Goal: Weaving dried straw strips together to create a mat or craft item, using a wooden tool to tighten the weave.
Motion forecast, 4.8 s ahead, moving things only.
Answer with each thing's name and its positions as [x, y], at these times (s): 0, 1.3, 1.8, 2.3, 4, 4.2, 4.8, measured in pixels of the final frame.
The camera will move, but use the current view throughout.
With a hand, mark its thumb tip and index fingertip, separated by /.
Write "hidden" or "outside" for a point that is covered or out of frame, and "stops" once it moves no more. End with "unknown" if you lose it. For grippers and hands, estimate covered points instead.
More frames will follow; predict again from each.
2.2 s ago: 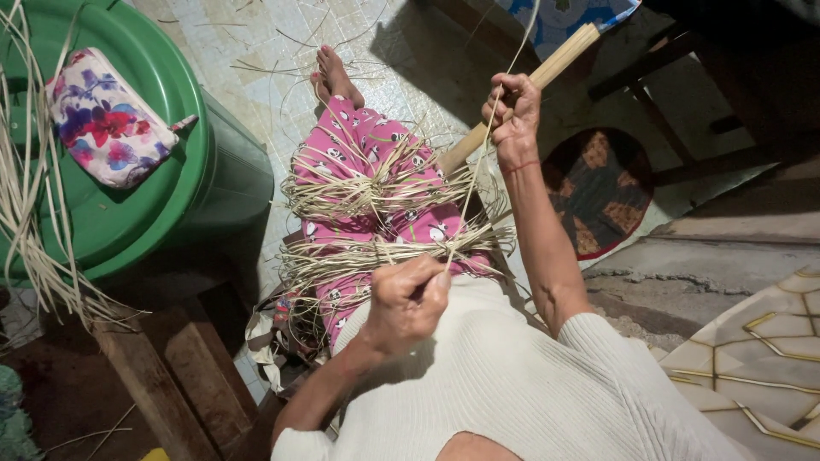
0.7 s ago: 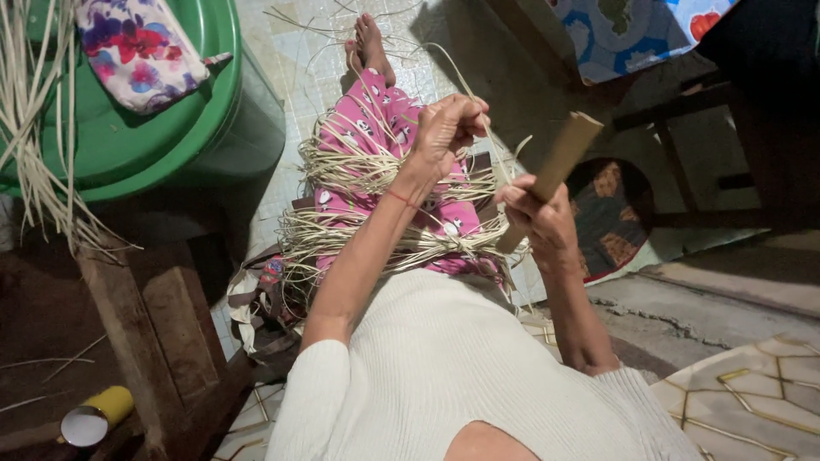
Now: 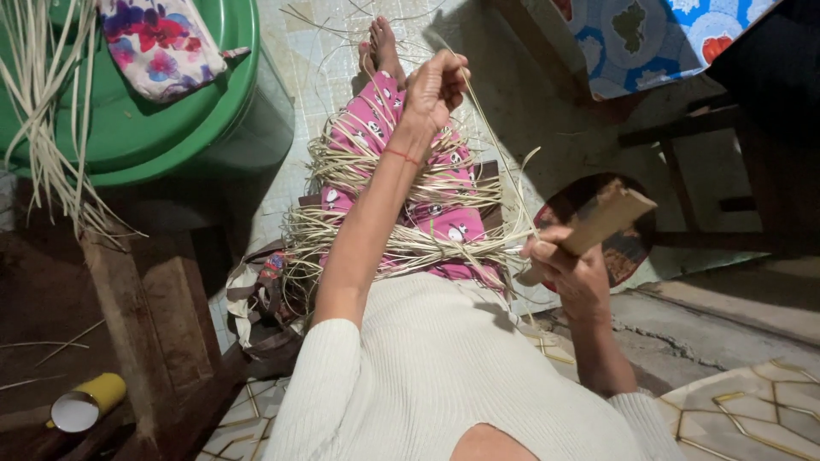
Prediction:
flat wooden stick: [583, 237] [772, 326] [668, 229] [568, 136] [675, 166] [620, 129] [484, 102]
single straw strip: [500, 154] [567, 146] [594, 165] [531, 166] [443, 198] [536, 131] [468, 129]
left hand: [461, 61]/[463, 61] [356, 44]/[356, 45] [307, 64]/[311, 66] [562, 109]/[574, 109] [139, 125]/[153, 129] [435, 126]/[430, 124] [462, 154]/[465, 162]
right hand: [541, 248]/[531, 251] [778, 320]/[785, 340] unknown

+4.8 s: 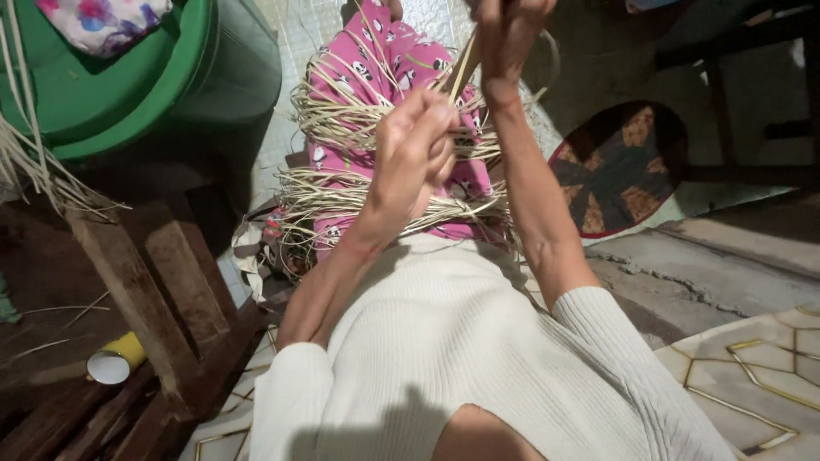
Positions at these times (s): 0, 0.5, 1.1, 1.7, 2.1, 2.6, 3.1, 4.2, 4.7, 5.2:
flat wooden stick: [484, 28] [571, 55] [603, 60] [527, 19] outside outside [616, 22] [562, 12] [594, 4] [463, 101]
single straw strip: [461, 70] [303, 150] [438, 72] [429, 46] [447, 116] [477, 143] [412, 162] [431, 160] [459, 69] [439, 127]
left hand: [449, 110]/[453, 121] [161, 314]/[74, 276] [417, 45]/[380, 3] [450, 94]/[448, 88] [408, 189]/[402, 203] [314, 273]/[320, 278] [365, 217]/[364, 223] [291, 299]/[302, 297] [394, 187]/[406, 172] [428, 151]/[431, 152]
right hand: outside/[511, 15] [564, 30]/[563, 57] [599, 32]/[549, 25] [480, 14]/[472, 38] outside outside outside/[583, 10] outside/[558, 19] outside [434, 139]/[459, 132]

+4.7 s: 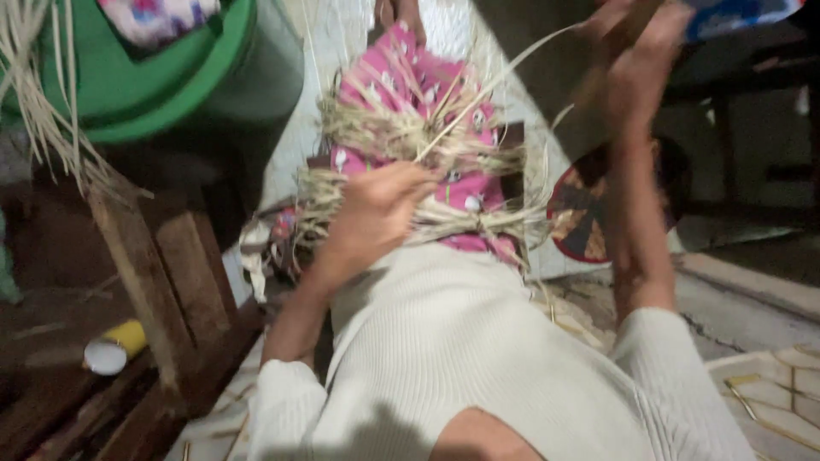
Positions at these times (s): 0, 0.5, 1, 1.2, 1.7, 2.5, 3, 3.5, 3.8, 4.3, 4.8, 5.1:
flat wooden stick: [624, 32] [492, 113] [525, 43] [575, 39] [602, 53] [511, 31] [620, 60] [734, 110] [549, 92] [552, 80] [484, 65] [539, 54]
single straw strip: [493, 83] [467, 138] [463, 150] [430, 161] [459, 134] [443, 105] [311, 158] [370, 115] [429, 72] [443, 113] [469, 100] [454, 143]
left hand: [426, 191]/[438, 177] [454, 160]/[457, 161] [413, 236]/[415, 246] [289, 301]/[293, 301] [411, 126]/[405, 148] [405, 156]/[400, 176] [102, 289]/[68, 287] unknown
right hand: [609, 23]/[627, 7] [463, 149]/[486, 144] [519, 7]/[528, 40] [574, 12]/[578, 32] [576, 28]/[559, 35] outside/[526, 1] [616, 50]/[621, 62] [756, 74]/[743, 99] [559, 90]/[484, 82] [525, 82]/[502, 76] [465, 38]/[480, 73] [540, 28]/[529, 29]

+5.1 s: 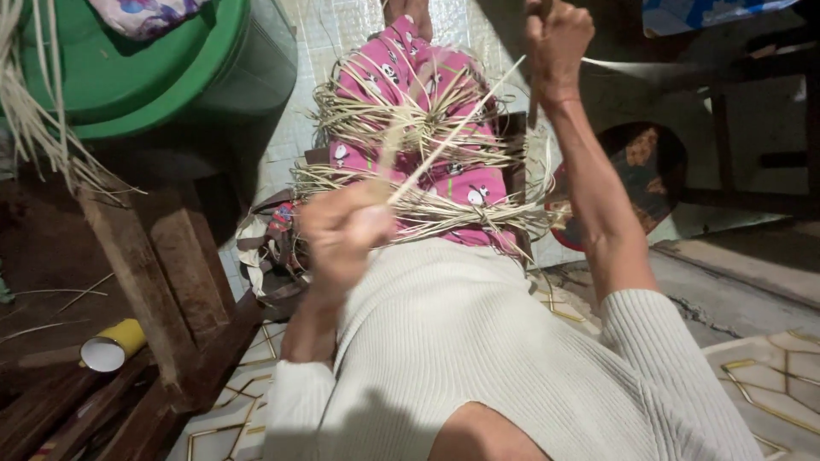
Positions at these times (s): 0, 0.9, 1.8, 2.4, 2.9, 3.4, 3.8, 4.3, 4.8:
flat wooden stick: [538, 38] hidden [416, 242] stops
single straw strip: [455, 132] [373, 185] [452, 191] [457, 97] [480, 63] [413, 127] [374, 97] [413, 103] hidden
partly woven straw piece: [420, 125] [420, 125] [420, 125] [420, 125] [420, 125] [420, 125] [420, 125] [399, 116] [415, 95]
left hand: [381, 213]/[398, 204] [167, 285]/[171, 287] [428, 208]/[435, 213] [313, 192]/[314, 197] [348, 166]/[348, 153] [396, 121]/[392, 112] [354, 89]/[352, 84] [397, 131]/[404, 126] [389, 139]/[402, 125]
right hand: [539, 11]/[528, 12] [720, 45]/[697, 59] [498, 155]/[486, 166] outside [546, 7]/[559, 1] [399, 134]/[396, 120] [435, 128]/[428, 120] [438, 133]/[441, 140] [432, 131]/[430, 126]

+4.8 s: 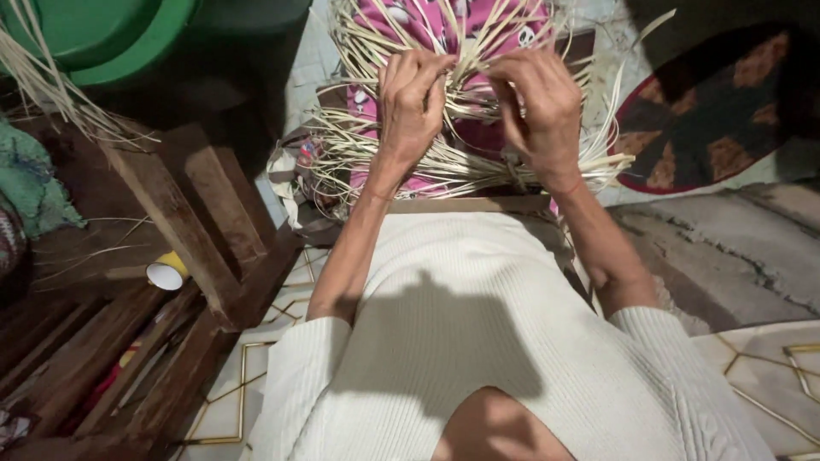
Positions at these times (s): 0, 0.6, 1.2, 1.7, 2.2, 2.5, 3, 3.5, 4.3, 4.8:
partly woven straw piece: [464, 70] [461, 99] [452, 98] [443, 97] [437, 94] [439, 87] [449, 79] [441, 85] [439, 93] [448, 81]
left hand: [436, 79]/[453, 62] [438, 121]/[454, 112] [439, 111]/[437, 107] [438, 114]/[435, 109] [429, 111]/[429, 103] [431, 101]/[427, 100] [438, 95]/[438, 98] [434, 106]/[437, 104] [434, 109]/[438, 102] [443, 91]/[447, 85]
right hand: [490, 80]/[487, 73] [478, 104]/[478, 99] [467, 115]/[465, 106] [455, 117]/[455, 112] [441, 104]/[447, 103] [440, 97]/[449, 94] [453, 87]/[456, 86] [451, 92]/[456, 90] [452, 103]/[451, 97] [463, 88]/[468, 86]

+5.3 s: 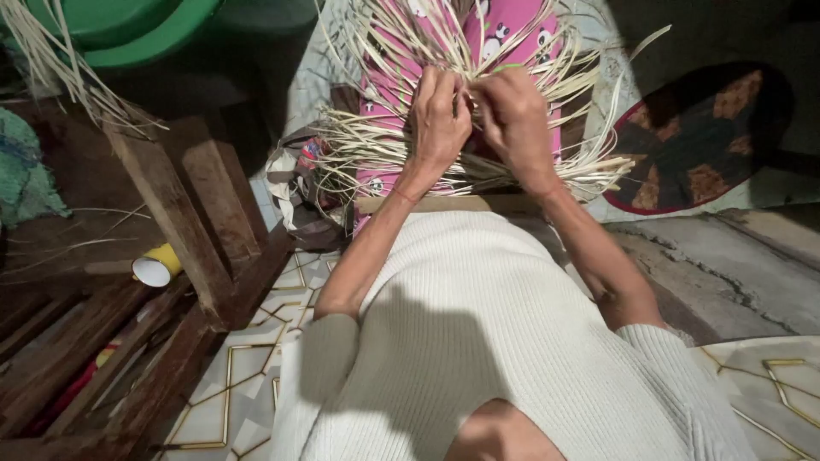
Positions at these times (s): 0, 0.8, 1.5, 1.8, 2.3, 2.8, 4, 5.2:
partly woven straw piece: [468, 82] [471, 95] [475, 91] [472, 95] [474, 97] [475, 95] [478, 94] [466, 92]
left hand: [459, 88]/[459, 86] [454, 97]/[461, 99] [465, 104]/[463, 105] [461, 103]/[461, 103] [467, 105]/[466, 105] [465, 101]/[465, 104] [467, 106]/[469, 101] [459, 104]/[455, 107]
right hand: [482, 89]/[479, 84] [472, 113]/[477, 108] [483, 113]/[496, 113] [481, 115]/[487, 109] [481, 112]/[492, 112] [480, 106]/[486, 112] [488, 100]/[499, 108] [756, 17]/outside

